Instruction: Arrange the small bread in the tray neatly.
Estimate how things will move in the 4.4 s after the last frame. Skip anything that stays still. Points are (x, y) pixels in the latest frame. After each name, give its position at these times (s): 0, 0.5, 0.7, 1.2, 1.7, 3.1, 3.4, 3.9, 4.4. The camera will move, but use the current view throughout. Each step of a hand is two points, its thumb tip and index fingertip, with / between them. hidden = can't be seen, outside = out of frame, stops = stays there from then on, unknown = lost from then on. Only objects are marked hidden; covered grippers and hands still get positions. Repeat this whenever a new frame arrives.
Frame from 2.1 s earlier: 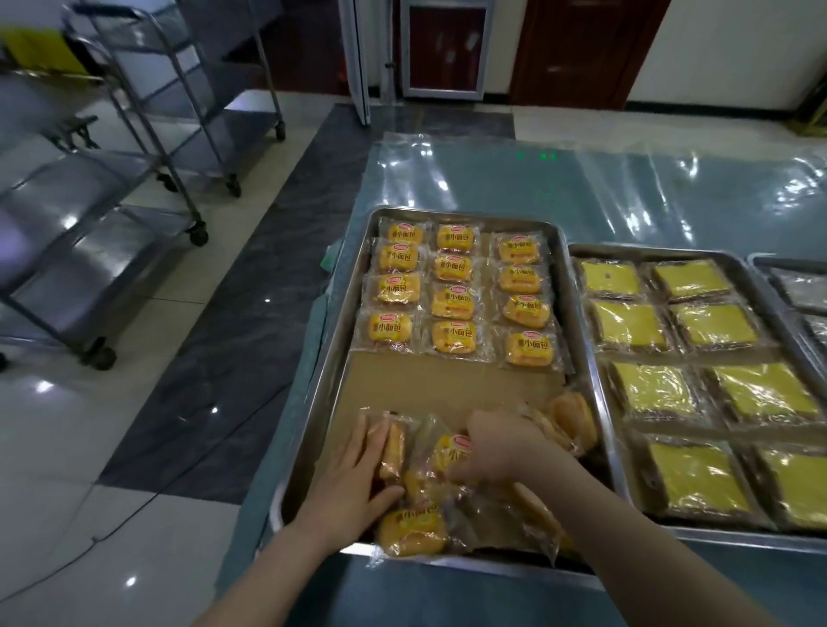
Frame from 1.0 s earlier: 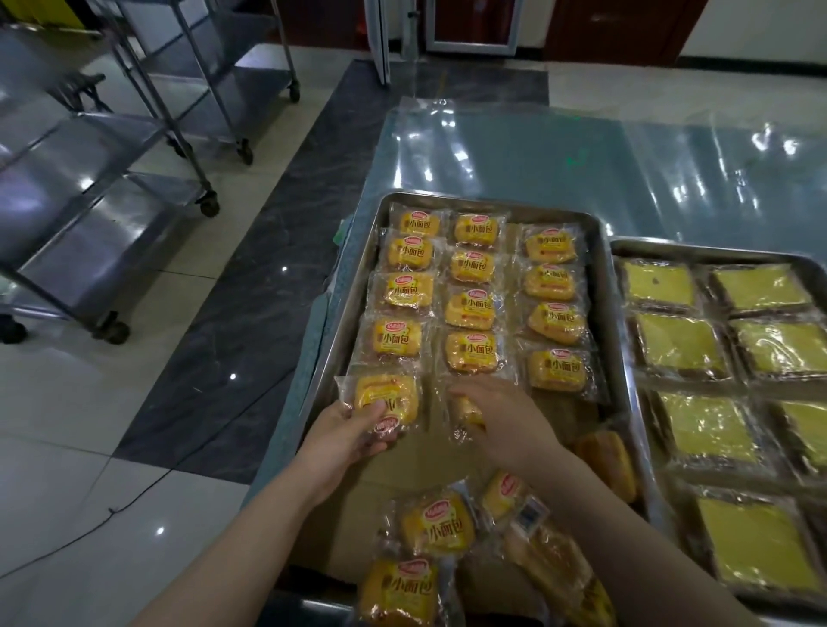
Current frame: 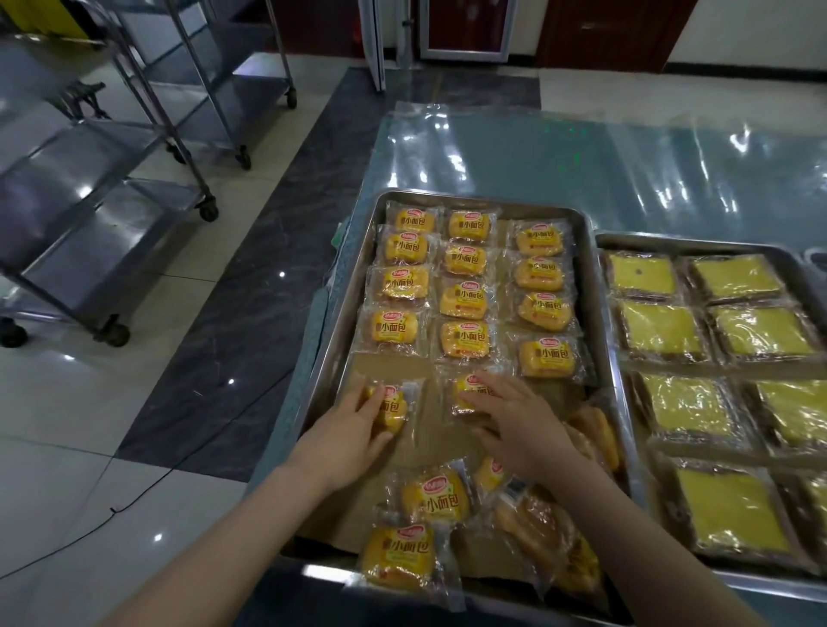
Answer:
wrapped small yellow bread: (386, 407) (389, 376) (390, 366) (388, 378) (381, 384) stops
wrapped small yellow bread: (474, 393) (467, 380) (465, 373) (474, 380) stops
wrapped small yellow bread: (434, 499) (434, 499) (434, 499) (434, 499) (428, 490) (449, 452) (459, 444) (469, 445) (461, 438)
wrapped small yellow bread: (399, 556) (399, 556) (399, 556) (399, 556) (399, 556) (365, 457) (372, 454) (372, 450) (366, 440)
left hand: (391, 429)/(385, 375) (423, 373)/(402, 325) (423, 356)/(406, 311) (418, 396)/(404, 345) (382, 507)/(384, 458) (384, 468)/(355, 419) (398, 470)/(415, 457) (356, 472)/(396, 421) (409, 477)/(436, 423)
right hand: (475, 422)/(458, 383) (441, 362)/(453, 319) (442, 355)/(451, 318) (511, 380)/(504, 370) (440, 501)/(422, 453) (482, 459)/(453, 409) (491, 464)/(461, 419) (500, 454)/(486, 412) (583, 462)/(584, 421)

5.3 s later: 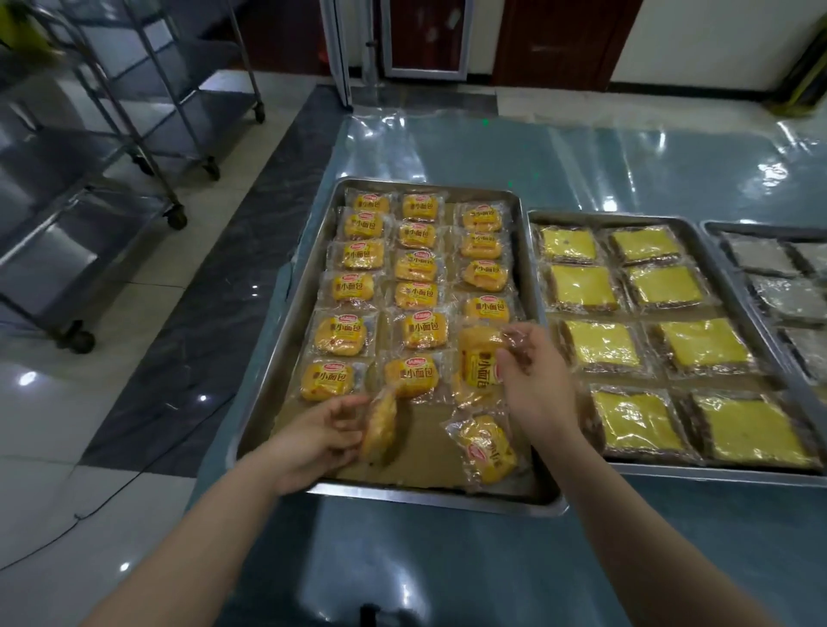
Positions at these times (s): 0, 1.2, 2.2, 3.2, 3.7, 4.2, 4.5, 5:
wrapped small yellow bread: (479, 372) (479, 372) (476, 371) (488, 350) (484, 337) stops
wrapped small yellow bread: (379, 427) (323, 439) (315, 439) (305, 435) stops
wrapped small yellow bread: (486, 340) (398, 452) stops
left hand: (362, 440)/(377, 403) (350, 418)/(331, 363) (357, 406)/(343, 354) (440, 357)/(436, 315) (431, 312)/(436, 274) (440, 293)/(442, 253) (442, 303)/(443, 263) (432, 326)/(421, 279)
right hand: (498, 347)/(500, 327) (399, 454)/(381, 391) (444, 398)/(428, 365) (463, 322)/(472, 284) (456, 310)/(467, 278) (470, 280)/(472, 245) (466, 287)/(465, 254) (473, 336)/(461, 306)

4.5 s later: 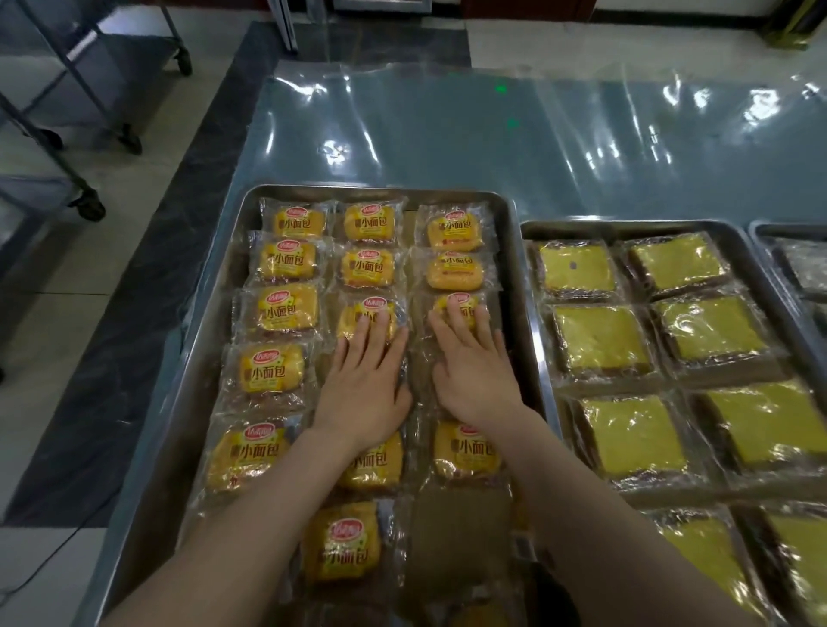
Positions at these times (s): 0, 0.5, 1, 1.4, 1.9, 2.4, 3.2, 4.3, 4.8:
wrapped small yellow bread: (481, 617) (481, 617) (481, 617) (481, 617) (481, 617) (481, 617) (481, 617) outside outside
wrapped small yellow bread: hidden hidden (533, 503) (533, 522) (428, 566) (470, 525) (463, 540) (487, 580) (487, 580)
left hand: (405, 380)/(403, 319) (386, 450)/(365, 378) (375, 609)/(362, 515) outside/(359, 548) outside/(365, 557) outside/(351, 567) outside/(359, 557) outside (407, 626)/(427, 621)
right hand: (439, 354)/(433, 301) (451, 458)/(431, 404) (529, 560)/(592, 489) (560, 599)/(553, 585) (447, 581)/(450, 555) (485, 532)/(468, 443) (489, 577)/(480, 546) outside outside

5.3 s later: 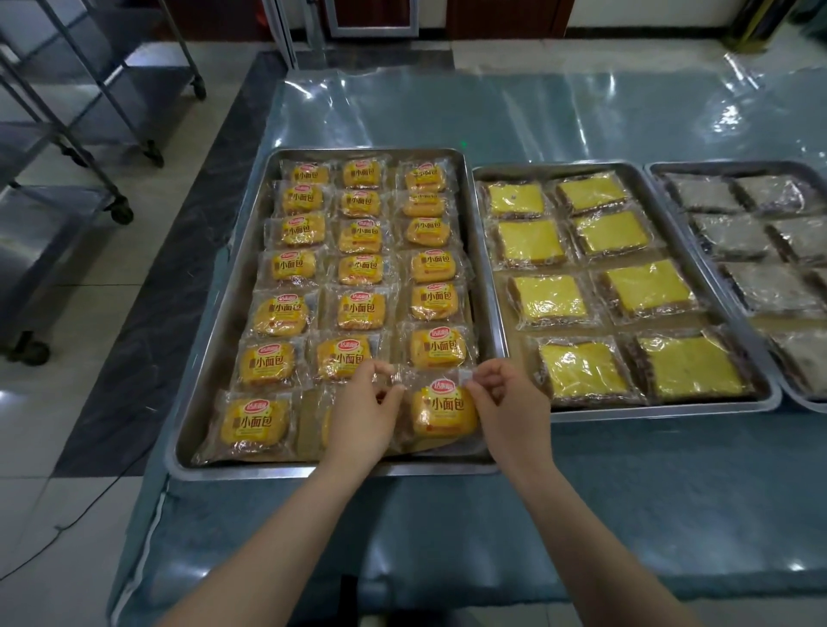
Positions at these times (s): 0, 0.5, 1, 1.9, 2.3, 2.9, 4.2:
wrapped small yellow bread: (443, 408) (431, 420) (431, 418) (447, 422) stops
wrapped small yellow bread: (346, 424) (346, 424) (346, 424) (332, 431) (334, 386) (341, 383) (342, 426)
left hand: (399, 377)/(396, 374) (397, 398)/(371, 342) (392, 407)/(375, 353) (339, 410)/(328, 370) (315, 387)/(321, 378) (329, 377)/(323, 366) (292, 390)/(263, 342)
right hand: (466, 380)/(470, 375) (393, 398)/(407, 335) (390, 428)/(417, 341) (372, 404)/(378, 405) (374, 369)/(377, 369) (401, 366)/(399, 374) (319, 404)/(321, 342)

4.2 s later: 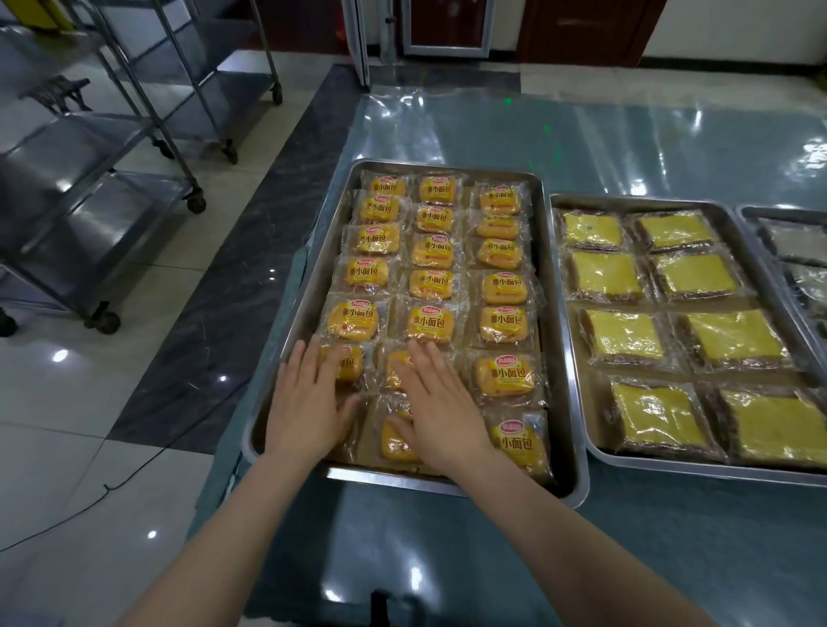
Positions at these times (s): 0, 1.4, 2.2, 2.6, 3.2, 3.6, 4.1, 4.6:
left hand: (360, 394)/(339, 344) (391, 292)/(384, 259) (396, 253)/(403, 222) (394, 253)/(401, 229) (402, 227)/(402, 200) (427, 221)/(427, 189) (458, 252)/(456, 224) (489, 239)/(496, 210)
right hand: (387, 412)/(394, 351) (409, 296)/(417, 267) (411, 270)/(423, 237) (400, 267)/(423, 235) (405, 240)/(423, 209) (463, 223)/(488, 206) (465, 251)/(497, 219) (474, 270)/(499, 239)

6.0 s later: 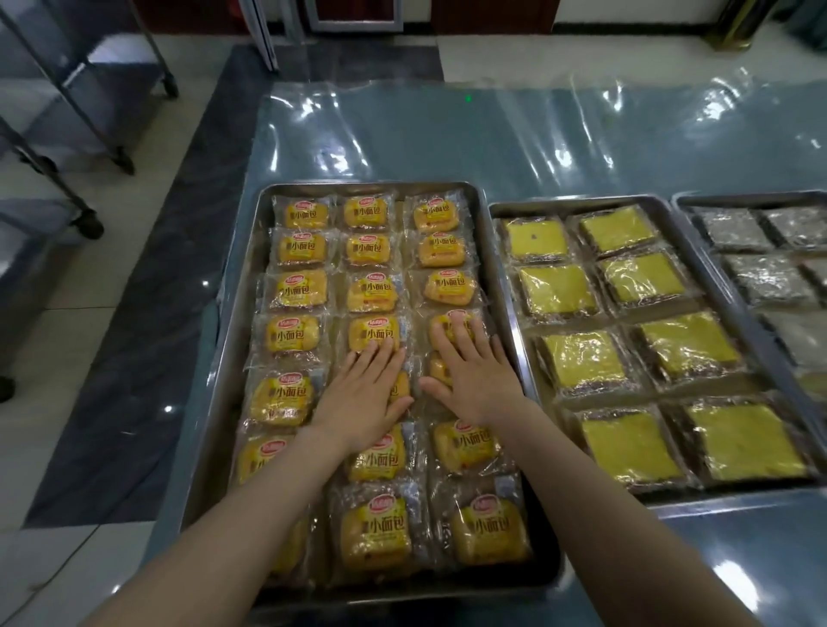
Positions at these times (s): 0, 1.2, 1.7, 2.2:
left hand: (411, 391)/(401, 340) (454, 521)/(446, 456) (452, 443)/(444, 383) (460, 431)/(450, 369)
right hand: (420, 376)/(437, 319) (460, 505)/(474, 433) (471, 435)/(468, 369) (472, 417)/(462, 369)

